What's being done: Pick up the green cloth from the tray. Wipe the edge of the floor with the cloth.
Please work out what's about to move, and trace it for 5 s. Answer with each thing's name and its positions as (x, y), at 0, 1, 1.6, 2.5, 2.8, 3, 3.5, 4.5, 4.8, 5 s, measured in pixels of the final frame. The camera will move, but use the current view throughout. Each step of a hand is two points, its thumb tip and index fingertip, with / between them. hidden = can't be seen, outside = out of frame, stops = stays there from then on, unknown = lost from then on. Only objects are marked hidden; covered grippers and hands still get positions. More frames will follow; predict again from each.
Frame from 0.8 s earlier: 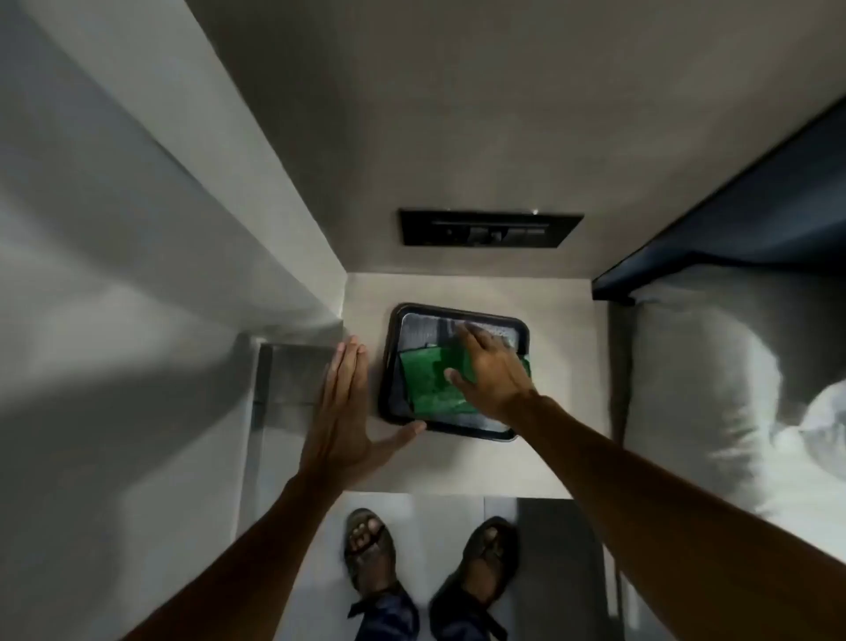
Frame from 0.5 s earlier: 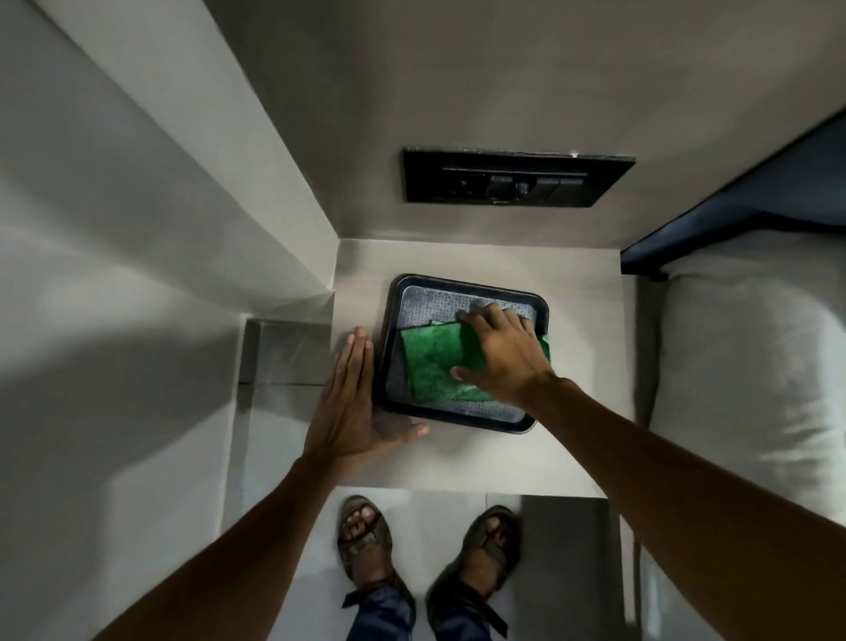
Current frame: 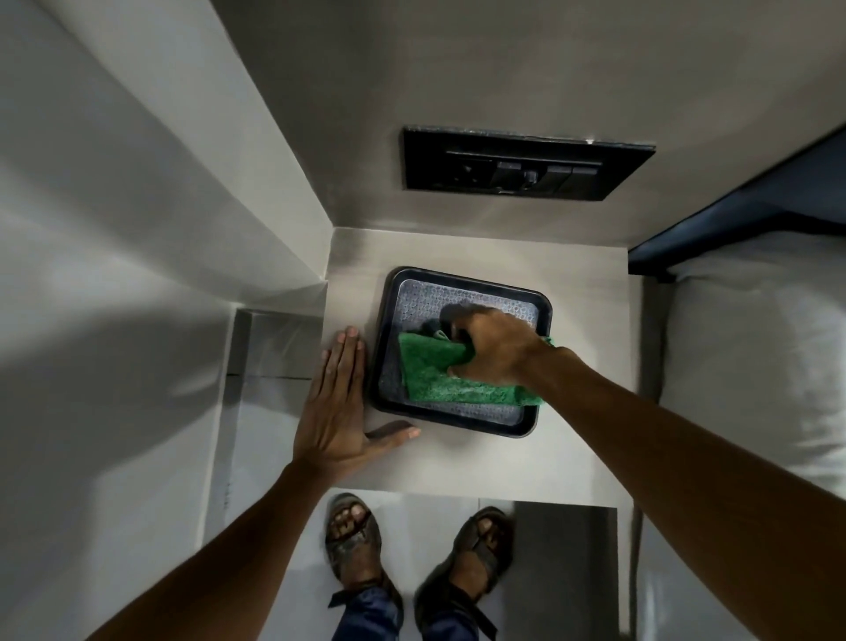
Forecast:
green cloth: (463, 371) (200, 433) (199, 514) (242, 505) (249, 486) (245, 495) (246, 511) (251, 479) (246, 488) (246, 479)
left hand: (415, 424)/(352, 338) (294, 504)/(217, 455) (262, 558)/(212, 563) (276, 570)/(233, 569) (273, 570)/(230, 571) stops
right hand: (451, 375)/(451, 343) (214, 437)/(212, 405) (224, 497)/(188, 498) (259, 522)/(232, 516) (250, 518)/(232, 494) (247, 536)/(228, 507) (247, 544)/(230, 530) (245, 509)/(233, 488) stops

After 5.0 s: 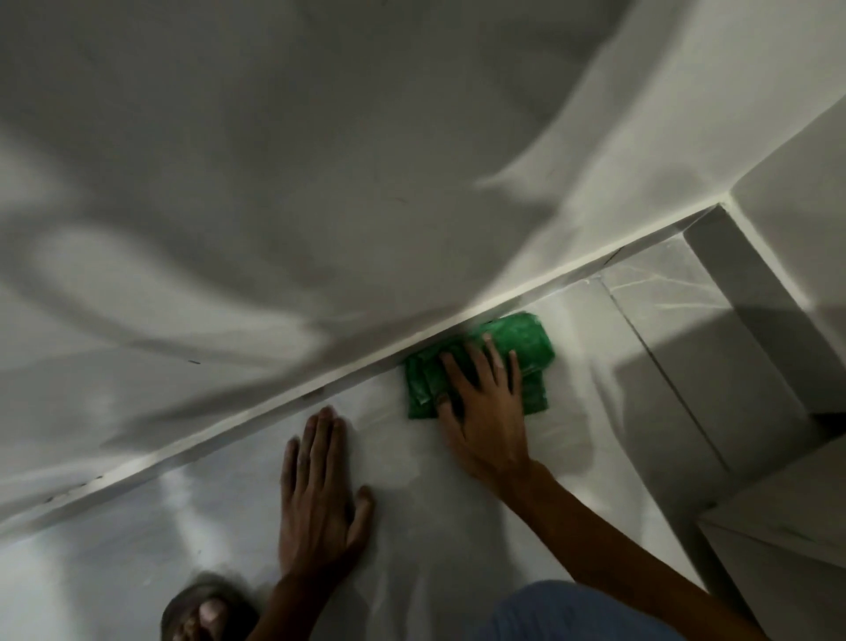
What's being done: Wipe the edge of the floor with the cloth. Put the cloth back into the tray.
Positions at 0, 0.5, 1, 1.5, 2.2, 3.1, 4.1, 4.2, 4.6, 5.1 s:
green cloth: (478, 366) (474, 373) (460, 376) (466, 371) (450, 376) (419, 399) hidden hidden hidden hidden
left hand: (365, 489)/(337, 421) (365, 489)/(335, 422) (364, 489)/(334, 422) (364, 489)/(336, 422) (367, 492)/(336, 424) (360, 495)/(333, 422) (508, 601)/(453, 369) unknown
right hand: (444, 394)/(446, 354) (444, 392)/(446, 355) (434, 418)/(432, 376) (431, 401)/(435, 365) (425, 402)/(423, 373) (393, 427)/(392, 395) unknown

